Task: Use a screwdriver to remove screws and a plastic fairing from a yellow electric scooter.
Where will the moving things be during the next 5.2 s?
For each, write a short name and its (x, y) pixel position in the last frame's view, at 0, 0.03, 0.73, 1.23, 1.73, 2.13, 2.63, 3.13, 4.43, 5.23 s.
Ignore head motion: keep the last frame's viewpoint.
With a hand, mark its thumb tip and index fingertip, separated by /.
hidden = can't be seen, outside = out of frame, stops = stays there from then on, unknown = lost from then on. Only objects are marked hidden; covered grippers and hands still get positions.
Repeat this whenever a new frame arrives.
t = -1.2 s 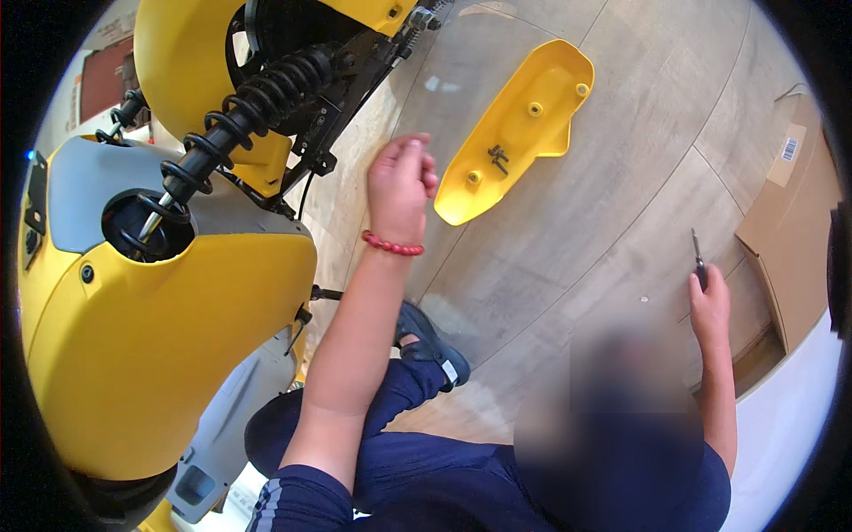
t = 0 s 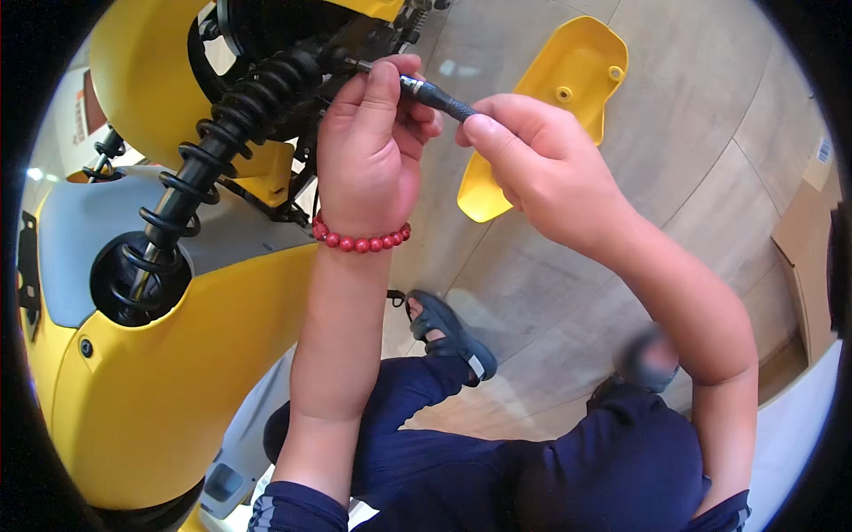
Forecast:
black-handled screwdriver: (429, 93) (427, 92) (424, 85) (424, 86) (422, 87) (420, 87) (417, 86) (427, 101) (608, 190) (779, 186)
left hand: (372, 66)/(414, 61) (371, 64)/(414, 61) (362, 59)/(408, 51) (356, 61)/(399, 53) (364, 59)/(404, 53) (361, 62)/(400, 56) (351, 69)/(394, 56) (363, 79)/(411, 73) (530, 197)/(526, 175) (518, 202)/(492, 142)
right hand: (468, 125)/(470, 149) (467, 125)/(469, 150) (455, 124)/(488, 144) (450, 126)/(490, 138) (452, 117)/(480, 140) (444, 116)/(468, 147) (443, 120)/(476, 136) (457, 115)/(466, 175) (606, 206)/(614, 208) (755, 188)/(742, 192)

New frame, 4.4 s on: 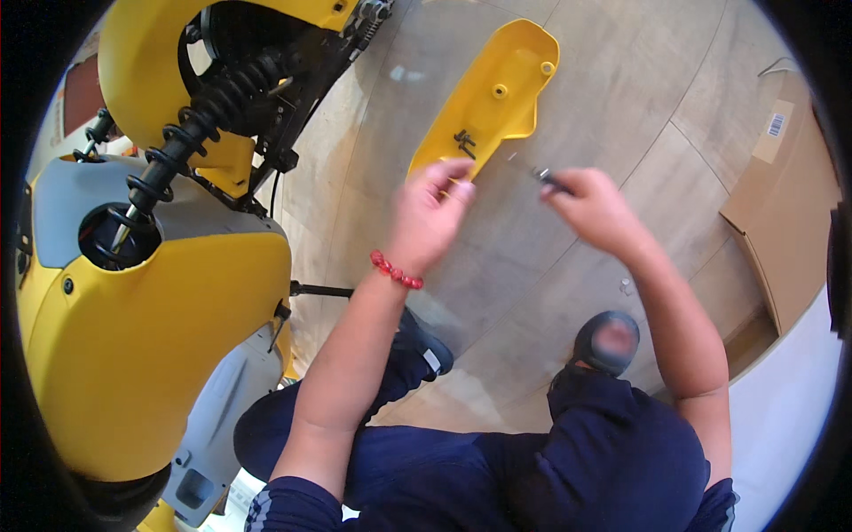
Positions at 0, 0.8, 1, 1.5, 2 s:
black-handled screwdriver: (547, 178) (716, 155) (748, 205) (599, 336) (600, 321)
yellow plastic fairing: (487, 106) (502, 104) (501, 105) (505, 99) (505, 99)
left hand: (470, 186)/(467, 167) (466, 197)/(439, 141) (468, 200)/(440, 146) (480, 206)/(446, 136) (533, 185)/(516, 168)
right hand: (545, 192)/(554, 195) (689, 159)/(677, 166) (718, 199)/(705, 202) (606, 335)/(608, 332) (603, 328)/(609, 317)

